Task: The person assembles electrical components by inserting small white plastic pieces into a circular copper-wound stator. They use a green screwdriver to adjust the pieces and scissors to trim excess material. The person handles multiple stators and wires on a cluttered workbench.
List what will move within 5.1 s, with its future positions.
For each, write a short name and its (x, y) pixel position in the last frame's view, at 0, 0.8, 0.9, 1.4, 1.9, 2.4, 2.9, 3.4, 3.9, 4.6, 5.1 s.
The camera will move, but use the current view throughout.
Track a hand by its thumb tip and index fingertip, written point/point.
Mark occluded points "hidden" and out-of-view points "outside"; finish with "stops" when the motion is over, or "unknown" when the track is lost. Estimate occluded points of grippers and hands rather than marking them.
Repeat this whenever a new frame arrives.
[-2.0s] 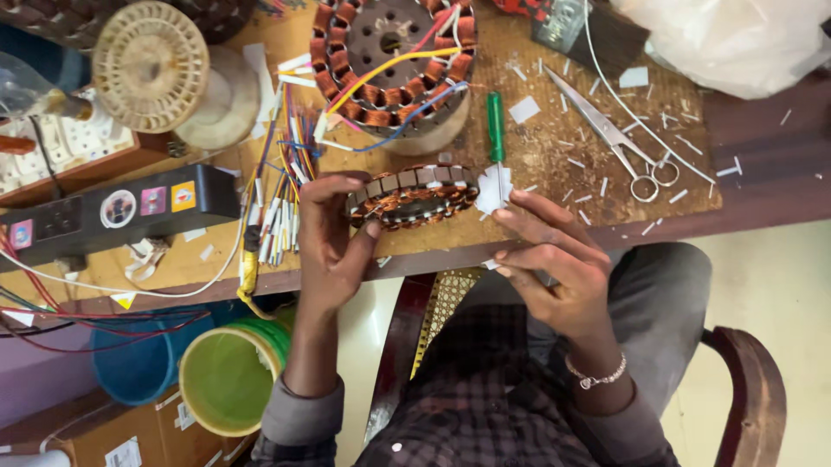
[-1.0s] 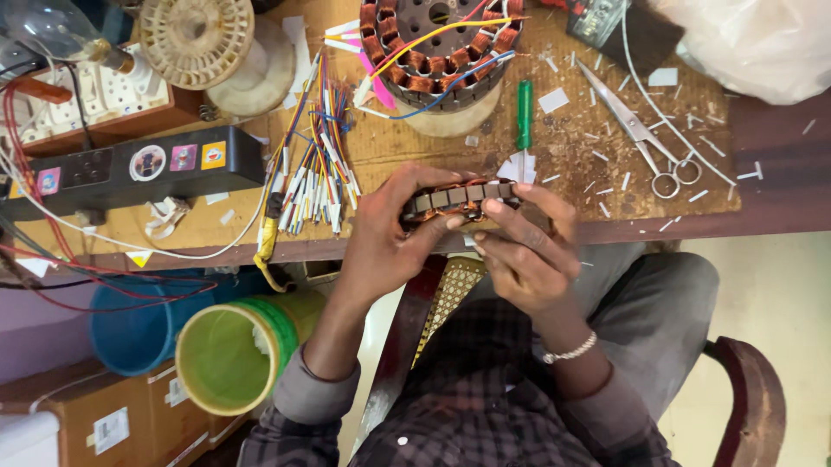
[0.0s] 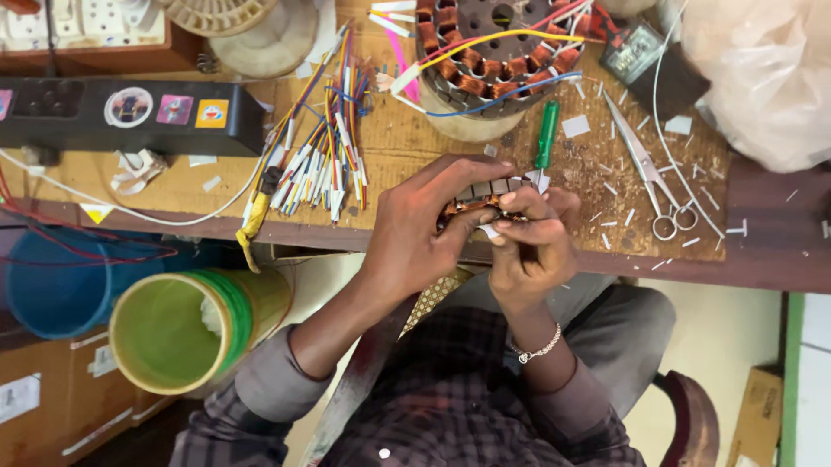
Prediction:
copper-wound stator ring: (486, 198) (489, 208) (486, 211) (491, 212) (495, 216) (487, 215) (502, 206) (506, 197) (501, 206) (479, 242) (481, 241)
small white plastic insert: (490, 232) (506, 222) (505, 223) (508, 216) (513, 230) (504, 225) (507, 219) (508, 208) (502, 218) (485, 259) (491, 266)
left hand: (481, 212)/(501, 164) (484, 226)/(499, 178) (484, 225)/(501, 179) (484, 229)/(508, 180) (487, 218)/(513, 189) (489, 235)/(504, 187) (493, 228)/(508, 182) (503, 219)/(498, 174) (495, 230)/(500, 184) (490, 263)/(462, 221) (495, 270)/(468, 235)
right hand: (489, 222)/(504, 227) (519, 216)/(525, 219) (522, 224)/(525, 220) (532, 228)/(528, 208) (535, 237)/(531, 226) (526, 234)/(527, 218) (532, 233)/(524, 218) (523, 224)/(516, 208) (507, 224)/(516, 208) (491, 264)/(500, 220) (496, 269)/(502, 226)

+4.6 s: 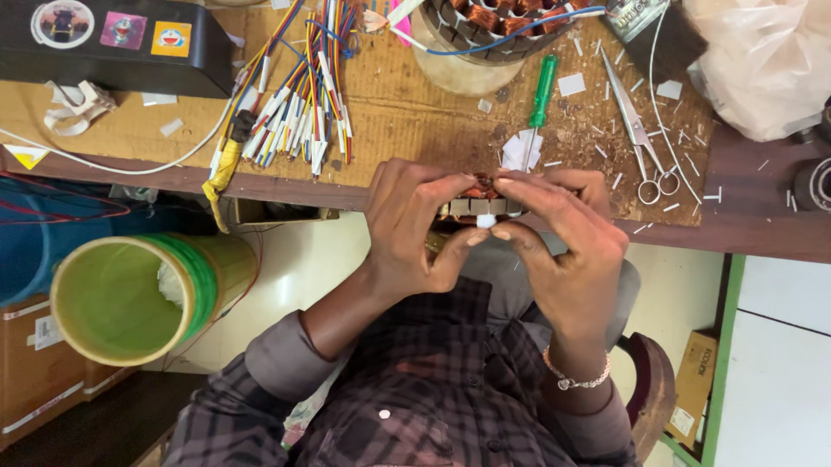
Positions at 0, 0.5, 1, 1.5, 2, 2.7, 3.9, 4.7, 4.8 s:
copper-wound stator ring: (480, 202) (481, 203) (478, 204) (486, 171) (491, 161) (495, 164) (491, 147) (463, 153) (470, 151)
left hand: (491, 225)/(466, 176) (495, 233)/(469, 194) (495, 241)/(472, 201) (479, 222)/(459, 107) (475, 178)/(498, 174) (495, 191)/(503, 129) (496, 159)/(513, 111) (474, 173)/(473, 119) (485, 171)/(483, 115)
right hand: (489, 228)/(506, 179) (495, 233)/(508, 186) (489, 234)/(508, 200) (523, 183)/(544, 146) (536, 164)/(551, 129) (535, 174)/(553, 137) (527, 151)/(534, 152) (486, 155)/(512, 159) (489, 157)/(515, 158)

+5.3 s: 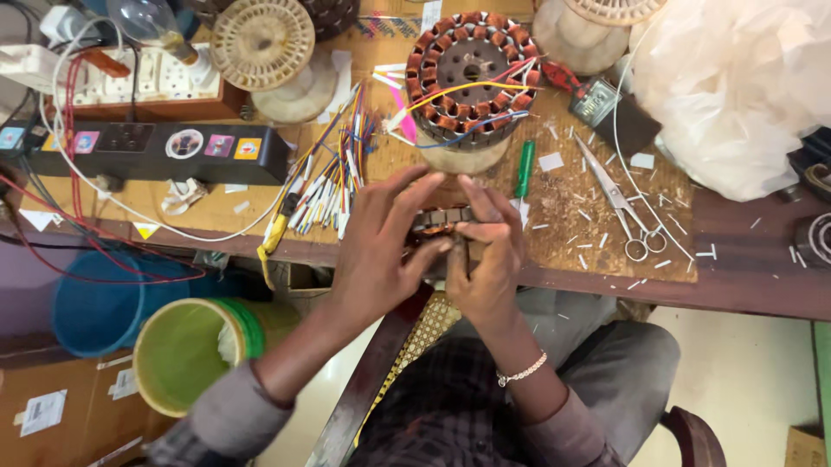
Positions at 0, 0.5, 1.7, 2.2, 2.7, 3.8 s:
copper-wound stator ring: (444, 219) (449, 213) (459, 229) (483, 181) stops
steel scissors: (618, 200) (618, 200) (618, 200) (618, 200) (618, 200) (654, 243)
left hand: (439, 245)/(427, 182) (446, 240)/(443, 216) (446, 246)/(414, 165) (466, 192)/(402, 113) (478, 270)/(481, 247) (536, 288)/(532, 220)
right hand: (457, 225)/(470, 225) (451, 225)/(480, 219) (499, 242)/(515, 236) (553, 264)/(544, 259) (641, 262)/(629, 261) (670, 295)/(701, 265)

